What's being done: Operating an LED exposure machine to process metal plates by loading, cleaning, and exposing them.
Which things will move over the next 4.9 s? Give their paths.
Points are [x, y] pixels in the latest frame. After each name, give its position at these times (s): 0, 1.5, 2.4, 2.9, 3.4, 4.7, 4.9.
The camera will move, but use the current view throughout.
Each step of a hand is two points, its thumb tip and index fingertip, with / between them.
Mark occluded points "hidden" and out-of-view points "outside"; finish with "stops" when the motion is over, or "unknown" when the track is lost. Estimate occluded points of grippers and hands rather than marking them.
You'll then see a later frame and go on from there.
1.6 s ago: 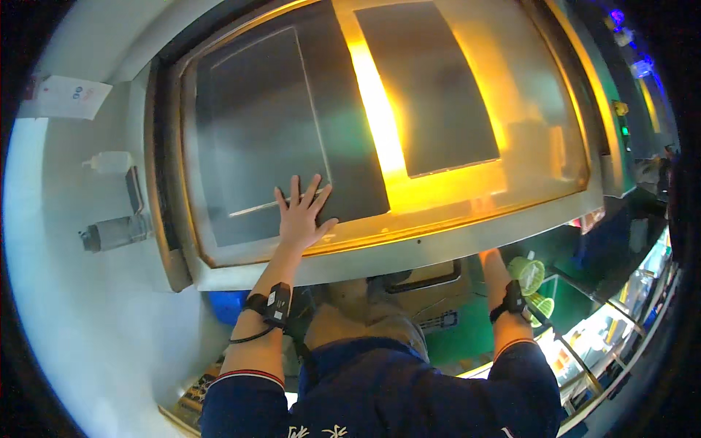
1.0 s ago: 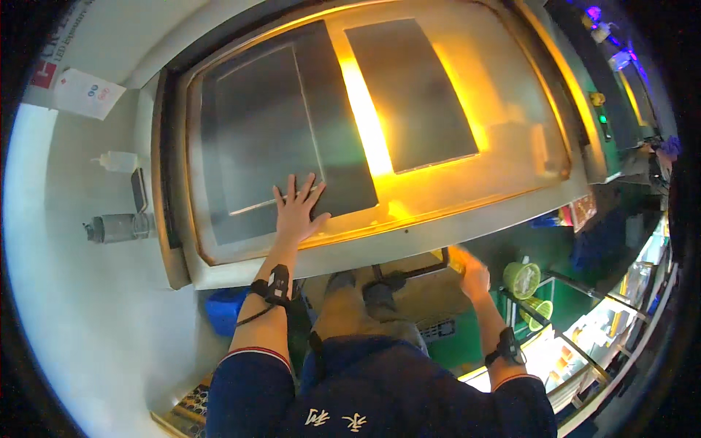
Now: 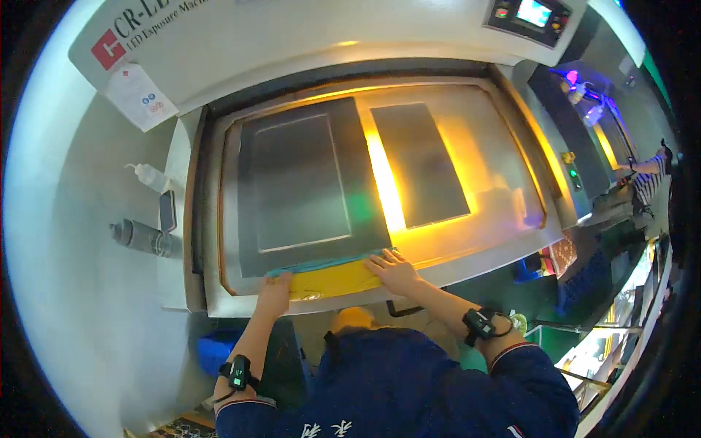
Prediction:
yellow squeegee with blue edge: [330, 279] [311, 106] [435, 264] [405, 99] [441, 240] [452, 237] [429, 172]
left hand: [284, 290]/[290, 270] [273, 129]/[283, 112] [390, 288]/[400, 263] [362, 124]/[366, 98] [391, 247]/[400, 231] [404, 252]/[416, 230] [391, 184]/[397, 170]
right hand: [385, 274]/[369, 259] [357, 116]/[339, 102] [478, 257]/[467, 247] [434, 103]/[421, 92] [477, 224]/[466, 212] [488, 237]/[478, 219] [468, 171]/[453, 162]

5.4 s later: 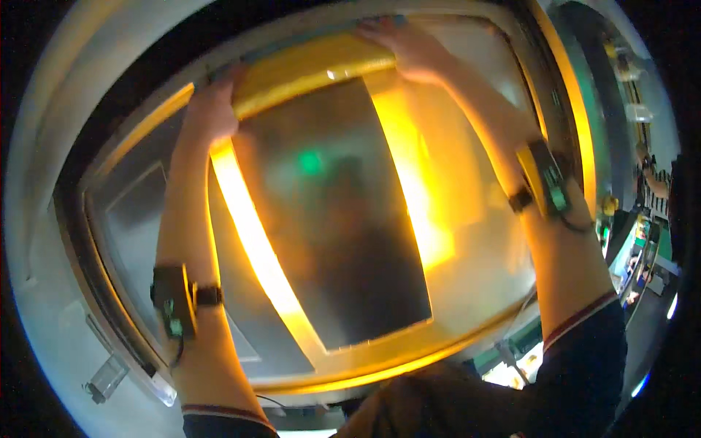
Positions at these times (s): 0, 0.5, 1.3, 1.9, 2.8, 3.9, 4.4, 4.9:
yellow squeegee with blue edge: [307, 69] [375, 312] [385, 290] [400, 290] stops
dark metal plate with pale border: hidden hidden hidden [86, 300] hidden outside outside outside
upper exposure drawer with clear lid and black handle: hidden hidden [241, 63] [230, 198] outside hidden hidden hidden
left hand: [230, 107]/[239, 60] [316, 324]/[323, 299] [355, 395]/[335, 383] [284, 398]/[269, 384] [198, 315]/[179, 300] [254, 404]/[250, 396] [287, 405]/[296, 394] [302, 417]/[307, 407]
right hand: [394, 50]/[355, 25] [447, 279]/[423, 272] [436, 276]/[425, 265] [323, 365]/[314, 356] outside [339, 410]/[349, 391] outside/[355, 434] outside/[349, 437]

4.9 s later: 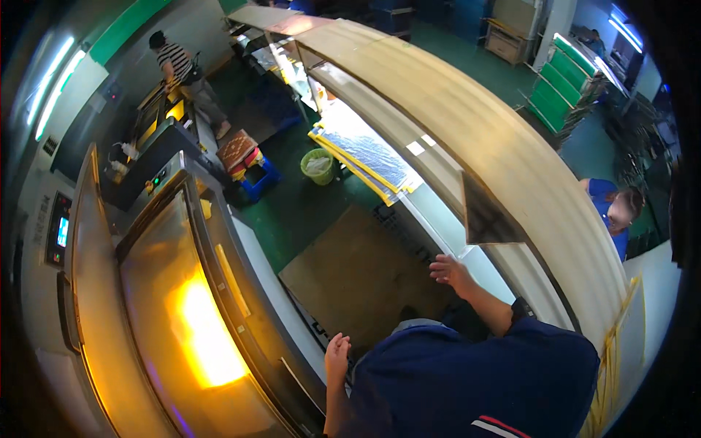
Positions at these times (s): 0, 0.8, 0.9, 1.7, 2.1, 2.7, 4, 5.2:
dark metal plate with pale border: hidden hidden hidden hidden [625, 212] [552, 199] [196, 405] [207, 408]
upper exposure drawer with clear lid and black handle: [99, 301] [99, 301] [99, 301] [99, 301] [99, 301] [99, 301] [110, 389] [182, 331]
left hand: [343, 341]/[340, 335] [293, 374]/[289, 367] [290, 377]/[285, 370] [291, 383]/[295, 379] [311, 356]/[316, 351] [341, 317]/[343, 312] [239, 378]/[226, 385] [229, 337]/[214, 350]
right hand: [450, 255]/[438, 258] [377, 343]/[372, 338] [375, 345]/[369, 340] [331, 363]/[324, 357] [363, 335]/[355, 322] [512, 212]/[492, 206] [79, 305]/[59, 290] [280, 297]/[275, 291]

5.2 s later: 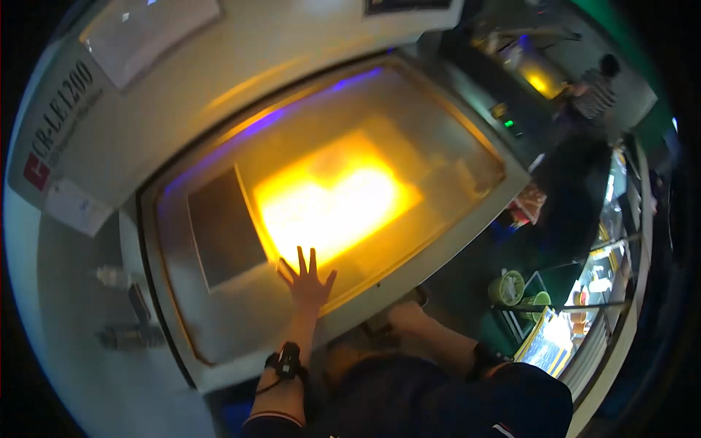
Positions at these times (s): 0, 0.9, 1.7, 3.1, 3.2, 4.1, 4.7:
yellow squeegee with blue edge: hidden hidden [432, 342] [211, 163] [209, 174] [244, 269] [219, 167]
right hand: [394, 337]/[400, 326] [419, 261]/[417, 258] [466, 329]/[452, 323] [252, 146]/[234, 142] [249, 160]/[230, 157] [296, 259]/[276, 249] [260, 159]/[240, 158]

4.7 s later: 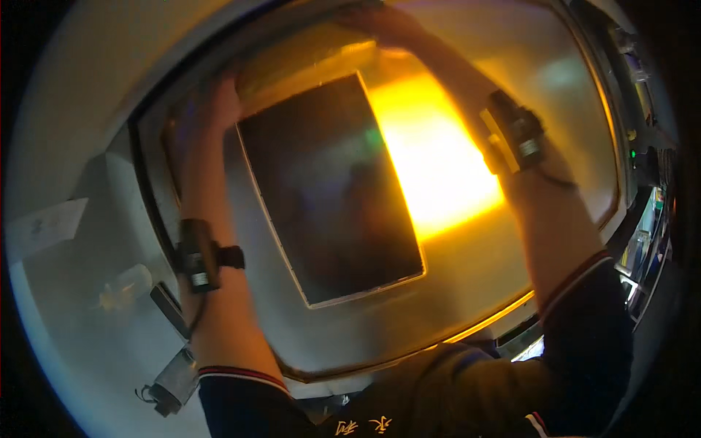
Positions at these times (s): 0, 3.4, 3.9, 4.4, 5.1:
yellow squeegee with blue edge: [307, 60] hidden hidden [460, 235] [460, 235]
upper exposure drawer with clear lid and black handle: [394, 175] [394, 175] [394, 175] [478, 88] [429, 14]
left hand: [240, 101]/[248, 64] [425, 331]/[409, 320] [346, 334]/[352, 315] [323, 262]/[333, 243] [434, 327]/[426, 317]

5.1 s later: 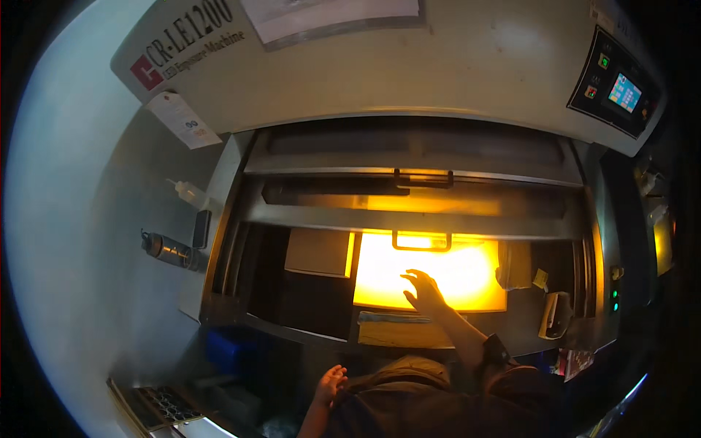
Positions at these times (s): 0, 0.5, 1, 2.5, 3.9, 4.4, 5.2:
wide dark metal plate: hidden [327, 204] [327, 204] [319, 288] [353, 280] [370, 418] outside
narrow dark metal plate: hidden [457, 205] [457, 205] [439, 299] [388, 372] [292, 402] hidden
lower exposure drawer with clear lid and black handle: [414, 206] [405, 219] [353, 292] [335, 262] stops
left hand: [339, 372]/[341, 367] [306, 361]/[311, 352] [285, 367]/[279, 329] [302, 280]/[282, 270] [278, 302]/[285, 287] [306, 386]/[320, 379] [345, 402]/[360, 399]
right hand: [405, 293]/[403, 276] [394, 333]/[406, 326] [381, 398]/[404, 397] [488, 316]/[499, 308] [376, 410]/[378, 403] outside outside

